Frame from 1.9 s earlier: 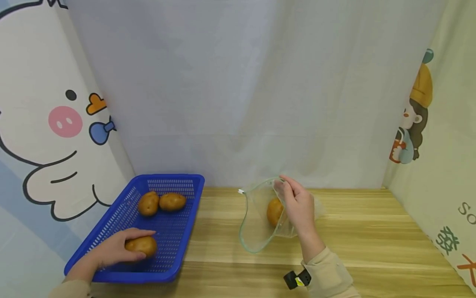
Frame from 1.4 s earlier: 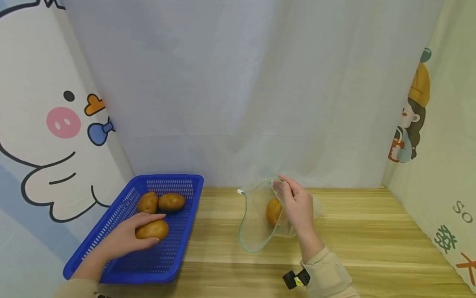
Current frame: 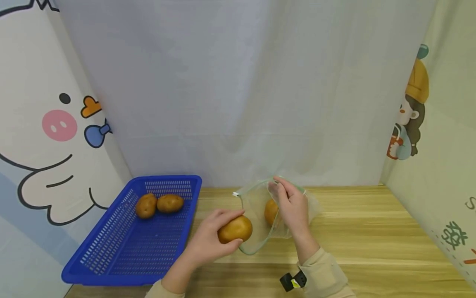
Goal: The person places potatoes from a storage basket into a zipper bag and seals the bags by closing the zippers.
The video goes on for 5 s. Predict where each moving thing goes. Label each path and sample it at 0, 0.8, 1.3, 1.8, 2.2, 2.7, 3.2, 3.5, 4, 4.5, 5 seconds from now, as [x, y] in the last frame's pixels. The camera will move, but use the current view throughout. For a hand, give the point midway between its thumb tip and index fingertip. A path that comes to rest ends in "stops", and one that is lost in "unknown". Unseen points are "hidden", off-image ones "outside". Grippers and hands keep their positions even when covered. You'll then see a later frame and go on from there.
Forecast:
brown oval potato: [235, 229] [262, 214] [267, 210] [269, 217] stops
left hand: [240, 221] [261, 204] [266, 197] [261, 194] [241, 174] [202, 152] [182, 170] [179, 180] [180, 193] [183, 202] [183, 203]

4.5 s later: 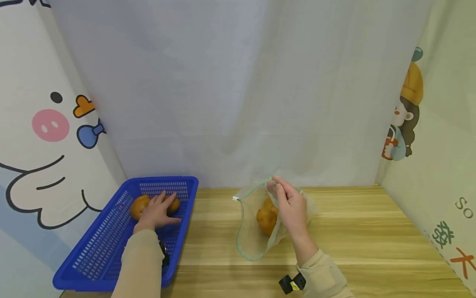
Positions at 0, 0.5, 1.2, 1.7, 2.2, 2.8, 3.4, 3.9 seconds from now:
brown oval potato: [169, 204] [171, 206] [172, 208] [173, 194] [178, 181] [199, 179] [232, 201] [258, 215]
left hand: [179, 204] [179, 205] [178, 205] [179, 190] [185, 177] [204, 177] [236, 197] [259, 209]

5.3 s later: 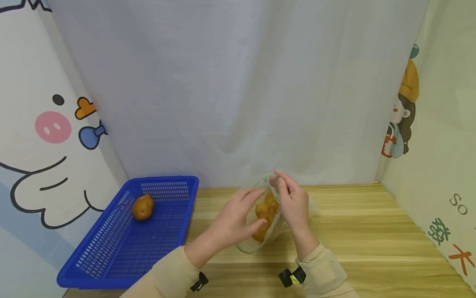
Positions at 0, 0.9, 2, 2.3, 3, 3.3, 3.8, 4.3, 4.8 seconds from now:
knobbly brown potato: [143, 207] [143, 207] [143, 207] [143, 207] [143, 207] [147, 203] [157, 205] [161, 205] [169, 208]
left hand: [262, 201] [214, 170] [165, 175] [160, 181] [160, 199] [160, 205] [166, 206] [169, 207] [176, 207]

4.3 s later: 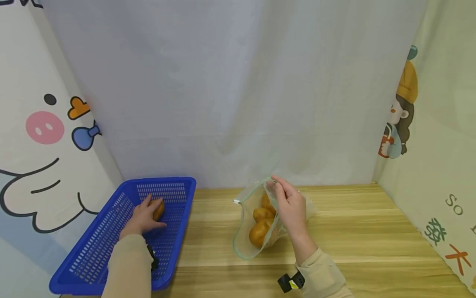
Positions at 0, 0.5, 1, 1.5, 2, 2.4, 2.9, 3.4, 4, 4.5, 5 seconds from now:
knobbly brown potato: [157, 209] [165, 212] [170, 203] [171, 183] [181, 175] [201, 180] [237, 206] [260, 216] [265, 210] [267, 210] [268, 206]
left hand: [166, 208] [173, 209] [177, 198] [177, 179] [189, 172] [207, 178] [242, 202] [262, 214] [266, 209] [259, 203] [257, 206]

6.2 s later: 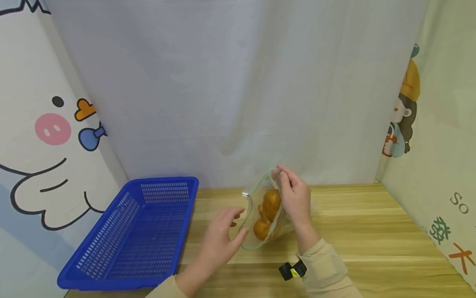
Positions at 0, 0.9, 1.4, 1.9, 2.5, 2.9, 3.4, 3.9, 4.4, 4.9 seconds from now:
clear zipper bag with green cartoon print: [275, 210] [268, 199] [255, 203] [251, 208] [247, 206] [249, 199] [246, 198] [245, 198] [250, 198] [271, 193]
left hand: [244, 215] [248, 177] [246, 145] [233, 159] [216, 159] [195, 136] [253, 136] [262, 143] [250, 145] [211, 152]
right hand: [275, 168] [282, 150] [281, 150] [283, 154] [269, 149] [277, 147] [265, 146] [262, 149] [272, 145] [309, 143]

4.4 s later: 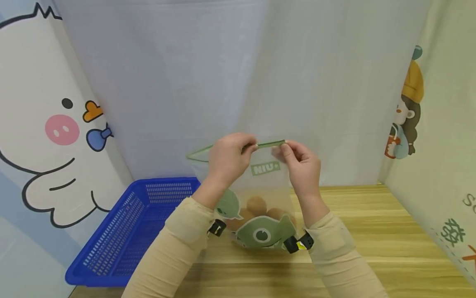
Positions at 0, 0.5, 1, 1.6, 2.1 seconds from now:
clear zipper bag with green cartoon print: [253, 198] [273, 193] [273, 201] [269, 239] [265, 241]
left hand: [253, 145] [214, 153] [213, 158] [203, 176] [219, 178]
right hand: [275, 145] [312, 144] [319, 152] [321, 175] [296, 179]

